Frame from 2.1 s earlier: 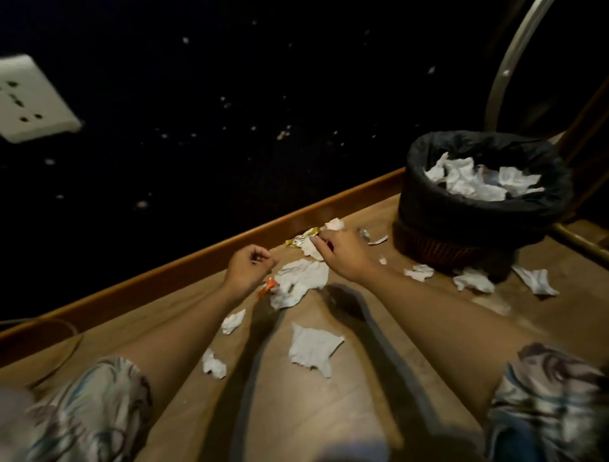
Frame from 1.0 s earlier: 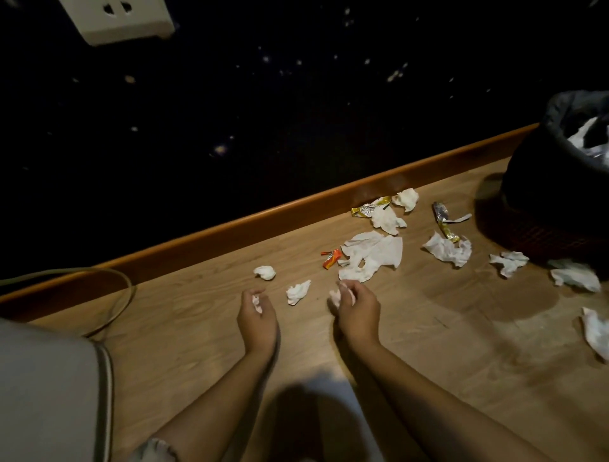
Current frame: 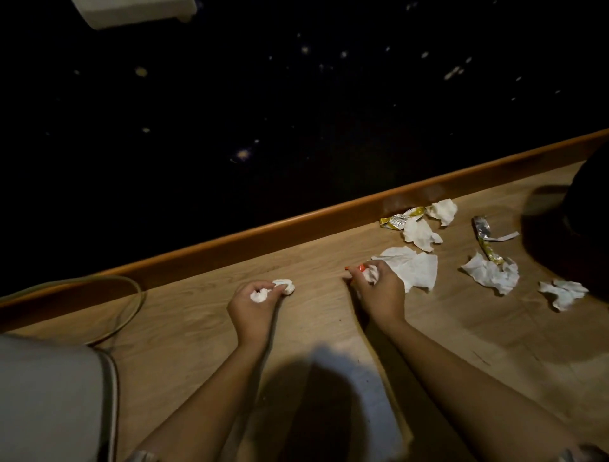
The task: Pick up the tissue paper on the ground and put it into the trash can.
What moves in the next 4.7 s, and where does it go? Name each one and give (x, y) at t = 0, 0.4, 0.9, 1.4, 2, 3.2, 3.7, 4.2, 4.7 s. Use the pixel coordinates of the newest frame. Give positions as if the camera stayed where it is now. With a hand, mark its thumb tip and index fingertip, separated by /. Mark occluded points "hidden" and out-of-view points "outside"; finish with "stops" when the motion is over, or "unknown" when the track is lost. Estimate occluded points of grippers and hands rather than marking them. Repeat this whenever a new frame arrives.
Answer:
small crumpled white tissue: (284, 286) (282, 294) (313, 296) (422, 205) (597, 158) hidden hidden hidden hidden
left hand: (284, 287)/(275, 284) (297, 292)/(287, 288) (339, 298)/(334, 294) (450, 173)/(455, 196) outside outside outside outside outside
right hand: (353, 266)/(363, 265) (346, 283)/(353, 288) (377, 301)/(383, 320) (546, 174)/(511, 205) outside outside outside outside outside

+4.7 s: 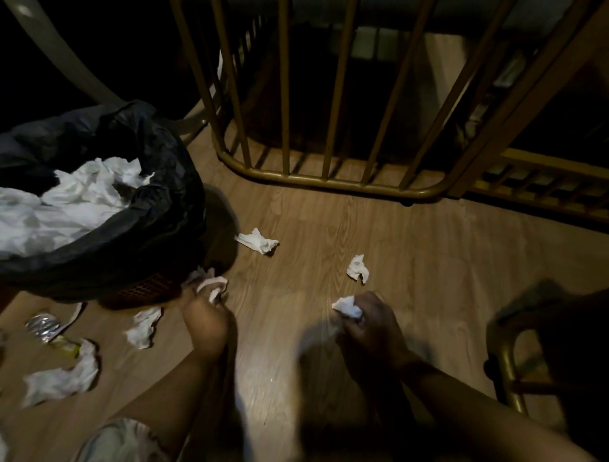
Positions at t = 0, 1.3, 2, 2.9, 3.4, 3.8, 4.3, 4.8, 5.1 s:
wide crumpled white tissue: (63, 377) (63, 377) (63, 377) (63, 377) (63, 377) (63, 377) (63, 377) (63, 377) (47, 382)
small crumpled white tissue: (144, 328) (144, 328) (154, 327) outside outside hidden hidden hidden hidden
crumpled white tissue: (209, 285) (201, 340) hidden hidden hidden hidden hidden hidden hidden
crumpled white tissue: (257, 241) (256, 235) (217, 296) (2, 143) (46, 109) hidden hidden hidden hidden
left hand: (209, 307)/(218, 288) (224, 323)/(211, 340) (153, 339)/(136, 321) outside outside outside outside outside outside
right hand: (339, 318)/(341, 311) (233, 245)/(257, 221) (198, 309)/(201, 311) outside outside/(31, 100) (27, 76)/(53, 111) outside outside (17, 421)/(20, 383)

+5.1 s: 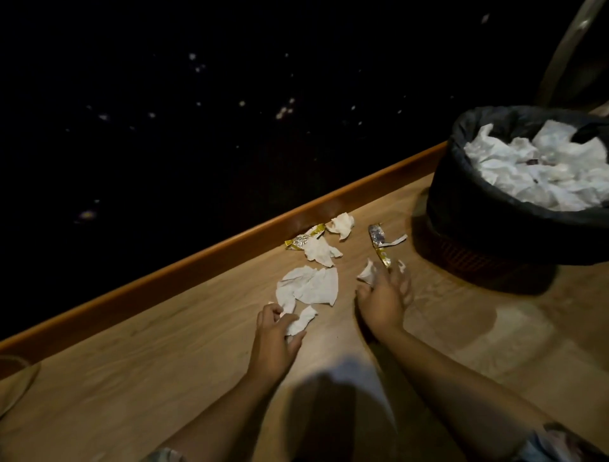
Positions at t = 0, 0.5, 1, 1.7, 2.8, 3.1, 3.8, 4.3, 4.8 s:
large torn white tissue: (304, 293) (298, 289) (289, 287) (265, 309) hidden hidden hidden hidden hidden
crumpled white tissue: (322, 251) (322, 251) (322, 251) (322, 251) (329, 255) (319, 274) (355, 217) (531, 69) hidden
crumpled white tissue: (341, 225) (341, 225) (341, 225) (341, 225) (340, 226) (341, 242) (423, 210) outside hidden
wide crumpled white tissue: (373, 272) (376, 290) (330, 270) (329, 300) hidden hidden hidden hidden hidden
left hand: (305, 331)/(301, 313) (256, 316)/(264, 312) (251, 285)/(247, 277) (272, 315)/(264, 290) (332, 260)/(330, 231) (333, 273)/(323, 267) (355, 191)/(360, 196) (581, 41)/(547, 48) (525, 92)/(523, 87)
right hand: (364, 283)/(373, 263) (378, 300)/(375, 293) (316, 257)/(315, 256) (316, 301)/(322, 303) (349, 235)/(345, 218) (340, 244)/(339, 227) (412, 184)/(411, 211) outside outside

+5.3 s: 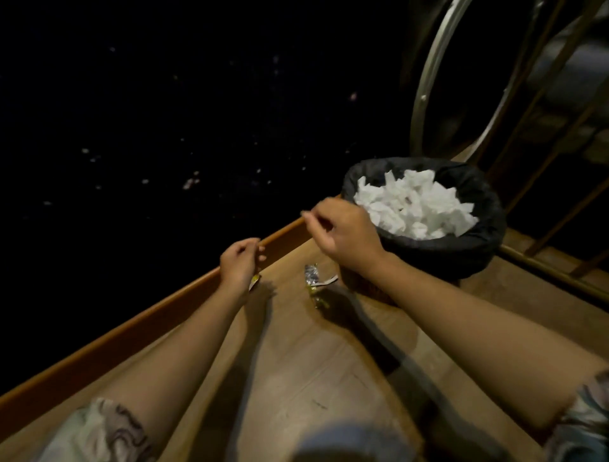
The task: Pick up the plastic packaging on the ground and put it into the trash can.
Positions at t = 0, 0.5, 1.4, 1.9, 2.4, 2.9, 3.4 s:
gold and silver foil wrapper: (255, 281) (246, 284) (258, 322) (250, 289) (316, 233) (388, 174) (385, 200)
torn silver and gold foil wrapper: (314, 283) (310, 277) (320, 317) (315, 288) (400, 184) (451, 161) (435, 188)
left hand: (253, 242)/(259, 241) (244, 302)/(247, 294) (246, 302)/(256, 315) (260, 277)/(255, 282) (334, 157)/(325, 169) (383, 178)/(390, 173) (392, 197)/(388, 200)
right hand: (309, 211)/(316, 225) (297, 283)/(302, 268) (320, 334)/(324, 328) (313, 306)/(306, 290) (408, 168)/(415, 176) (464, 171)/(456, 152) (445, 193)/(429, 190)

